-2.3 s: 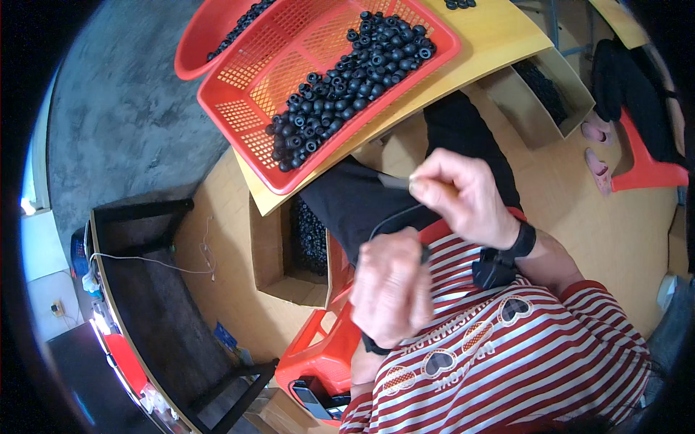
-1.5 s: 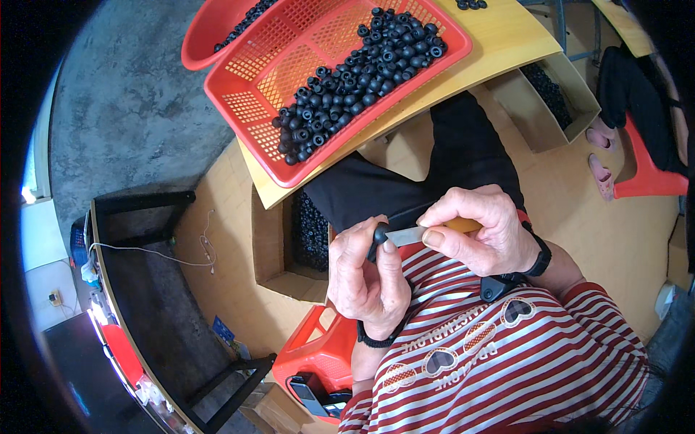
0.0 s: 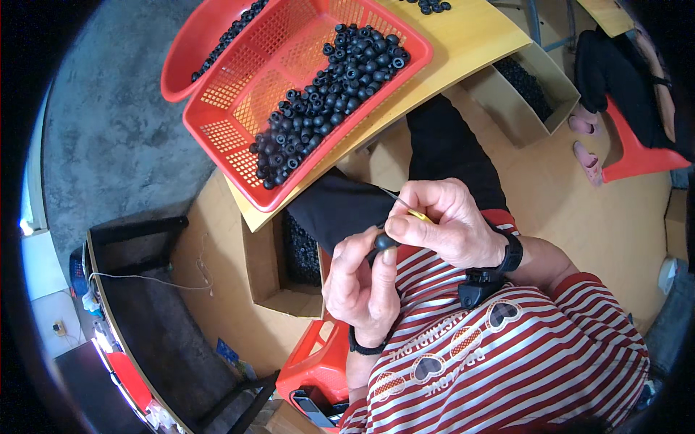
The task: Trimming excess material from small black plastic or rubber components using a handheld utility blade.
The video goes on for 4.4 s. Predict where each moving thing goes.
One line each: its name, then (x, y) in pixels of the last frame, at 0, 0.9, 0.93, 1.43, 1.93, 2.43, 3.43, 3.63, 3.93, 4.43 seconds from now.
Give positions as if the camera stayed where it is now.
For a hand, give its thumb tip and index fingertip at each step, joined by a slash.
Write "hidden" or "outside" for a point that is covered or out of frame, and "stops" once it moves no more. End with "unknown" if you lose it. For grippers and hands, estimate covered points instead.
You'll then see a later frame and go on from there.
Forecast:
yellow-handled utility knife: (415, 213) (414, 215) (414, 216) (413, 214) (413, 241) (405, 243) (406, 176) (407, 211) (401, 224) (401, 228)
small round black cap: (386, 242) (384, 229) (384, 229) (382, 244) (351, 244) (353, 243) (366, 249) (365, 246) (373, 245) (362, 243)
left hand: (386, 250)/(367, 235) (383, 242)/(373, 227) (382, 242)/(372, 229) (386, 247)/(372, 235) (355, 251)/(338, 237) (357, 249)/(340, 237) (370, 255)/(355, 243) (370, 252)/(354, 242) (381, 250)/(365, 239) (367, 249)/(349, 242)
right hand: (387, 233)/(399, 238) (384, 238)/(393, 236) (384, 238)/(393, 237) (387, 235)/(393, 234) (405, 254)/(404, 239) (398, 256)/(398, 242) (406, 185)/(409, 187) (387, 245)/(392, 218) (375, 250)/(386, 239) (392, 236)/(395, 228)

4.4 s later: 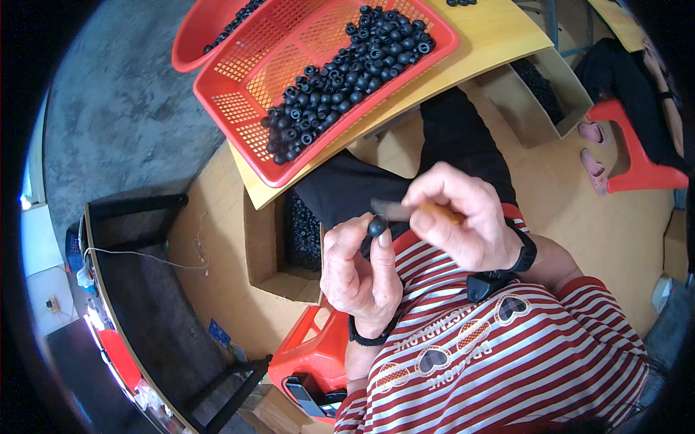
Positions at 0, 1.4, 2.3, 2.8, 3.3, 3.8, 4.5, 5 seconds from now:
yellow-handled utility knife: (421, 212) (434, 179) (437, 189) (440, 181) (436, 203) (433, 192) (426, 217) (419, 229)
small round black cap: (377, 226) (272, 251) hidden hidden hidden hidden hidden hidden
small round black cap: hidden hidden hidden (377, 187) (389, 209) (395, 208) (371, 223) (366, 224)
left hand: (381, 233)/(364, 223) (280, 254)/(269, 254) (309, 93)/(299, 95) (369, 200)/(354, 167) (389, 222)/(373, 196) (395, 221)/(383, 200) (377, 229)/(358, 212) (368, 233)/(351, 216)
right hand: (412, 220)/(414, 212) (409, 191)/(420, 208) (410, 194)/(424, 207) (408, 194)/(405, 183) (405, 213)/(400, 200) (400, 215)/(406, 209) (417, 224)/(416, 214) (410, 239)/(411, 225)

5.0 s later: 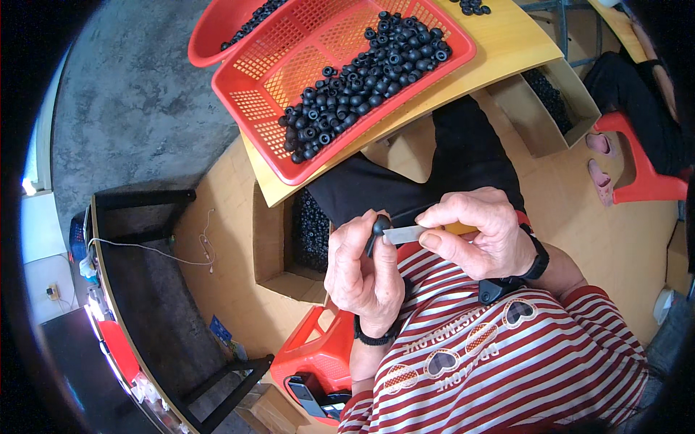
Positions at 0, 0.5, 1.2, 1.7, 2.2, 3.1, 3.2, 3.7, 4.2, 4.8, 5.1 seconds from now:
yellow-handled utility knife: (432, 231) (432, 228) (437, 202) (435, 201) (432, 196) (441, 201) (441, 201) (439, 195) (435, 230) (431, 232) (429, 230)
small round black cap: (381, 225) (379, 227) (402, 223) (406, 221) (411, 221) (410, 223) (410, 224) (398, 226) (376, 226) stops
left hand: (382, 234)/(366, 217) (380, 236)/(366, 219) (404, 230)/(390, 215) (404, 230)/(397, 211) (411, 226)/(399, 196) (408, 225)/(402, 210) (410, 228)/(400, 212) (404, 233)/(391, 220) (381, 232)/(366, 218) stops
right hand: (423, 240)/(425, 227) (421, 238)/(423, 224) (411, 236)/(412, 212) (412, 216)/(418, 224) (416, 208)/(411, 219) (415, 216)/(415, 220) (414, 219)/(416, 221) (433, 206)/(420, 199) (427, 243)/(423, 226) stops

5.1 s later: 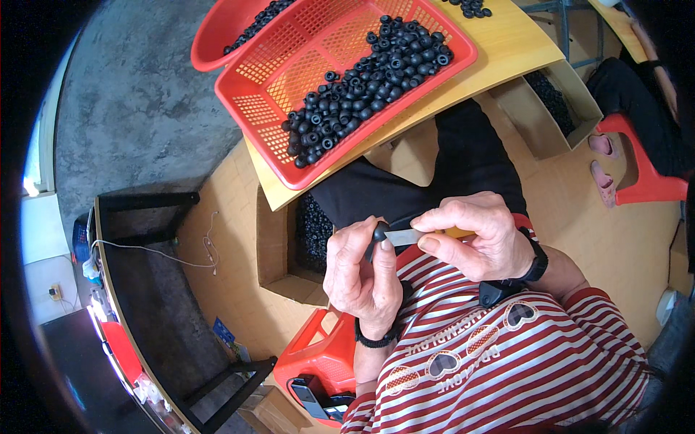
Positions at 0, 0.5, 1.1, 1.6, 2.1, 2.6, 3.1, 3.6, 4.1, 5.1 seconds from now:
yellow-handled utility knife: (432, 233) (450, 192) (433, 201) (446, 187) (453, 189) (457, 189) (458, 192) (450, 193) (448, 187) (451, 194)
small round black cap: (380, 230) (395, 232) (406, 228) (280, 241) hidden hidden hidden hidden hidden hidden
small round black cap: hidden hidden hidden hidden hidden (323, 107) (409, 203) (413, 205) (418, 208) (415, 214)
left hand: (382, 239)/(369, 225) (401, 238)/(388, 226) (408, 233)/(398, 220) (268, 252)/(248, 248) (318, 112)/(320, 108) (319, 117)/(318, 100) (405, 217)/(392, 188) (413, 221)/(409, 197) (415, 218)/(408, 197) (412, 221)/(402, 205)
right hand: (426, 244)/(421, 229) (428, 202)/(429, 196) (409, 214)/(419, 223) (424, 196)/(433, 211) (428, 195)/(436, 207) (435, 192)/(440, 206) (429, 201)/(428, 195) (418, 211)/(424, 204) (420, 200)/(423, 201) (423, 201)/(427, 211)

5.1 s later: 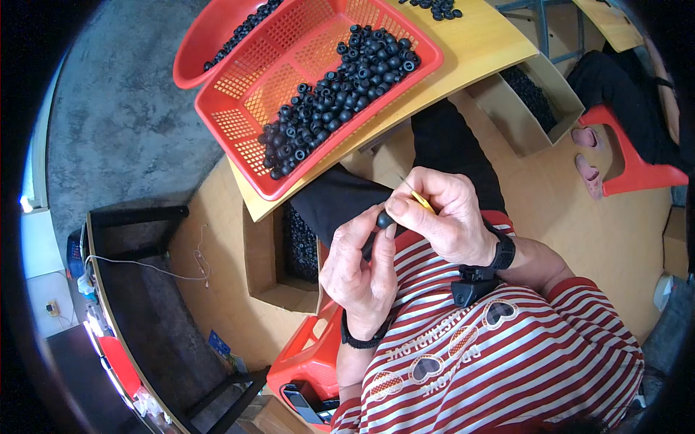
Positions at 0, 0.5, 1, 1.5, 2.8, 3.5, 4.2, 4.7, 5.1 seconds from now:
yellow-handled utility knife: (419, 197) (420, 198) (417, 199) (410, 197) (406, 226) (409, 181) (408, 207) (412, 208) (415, 205)
small round black cap: (384, 219) (383, 219) (384, 221) (374, 221) (357, 225) (367, 233) (380, 227) stops
left hand: (383, 226)/(372, 211) (384, 228)/(373, 211) (384, 229)/(373, 210) (380, 230)/(364, 214) (358, 235)/(343, 219) (372, 241)/(358, 225) (381, 231)/(368, 216) (383, 238)/(355, 218) (383, 234)/(367, 209)
right hand: (390, 207)/(397, 216) (386, 220)/(397, 220) (388, 214)/(393, 218) (404, 195)/(396, 194) (398, 236)/(399, 225) (411, 186)/(413, 191) (386, 223)/(395, 223) (391, 218)/(387, 221) (389, 227)/(392, 222)

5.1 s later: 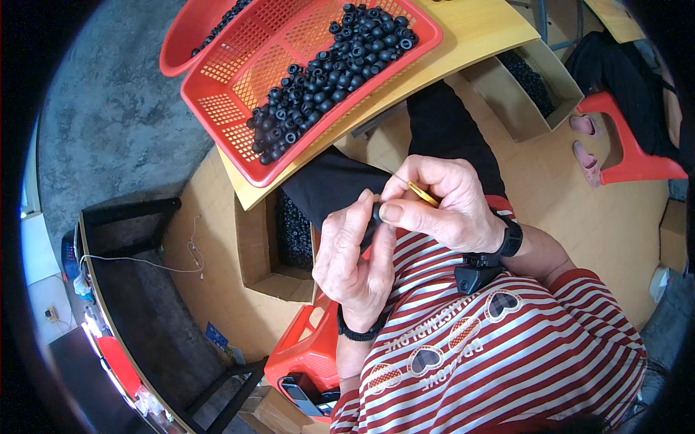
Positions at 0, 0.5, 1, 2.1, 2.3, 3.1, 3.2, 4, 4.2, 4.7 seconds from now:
yellow-handled utility knife: (414, 188) (413, 188) (414, 186) (406, 218) (407, 217) (413, 192) (414, 196) (421, 175) (411, 195) hidden
small round black cap: (377, 210) (377, 211) (377, 211) (353, 214) (354, 215) (380, 223) (384, 224) (262, 249) (259, 232) hidden
left hand: (379, 219)/(362, 192) (379, 217)/(370, 199) (377, 219)/(363, 202) (352, 224)/(337, 206) (353, 224)/(338, 207) (387, 224)/(375, 211) (388, 230)/(376, 215) (265, 256)/(256, 253) (249, 248)/(233, 244) (375, 213)/(370, 203)
right hand: (385, 211)/(389, 206) (382, 210)/(385, 206) (387, 206)/(383, 205) (402, 229)/(400, 219) (401, 227)/(401, 218) (380, 218)/(395, 213) (386, 217)/(400, 219) (395, 193)/(401, 204) (379, 212)/(385, 221) outside

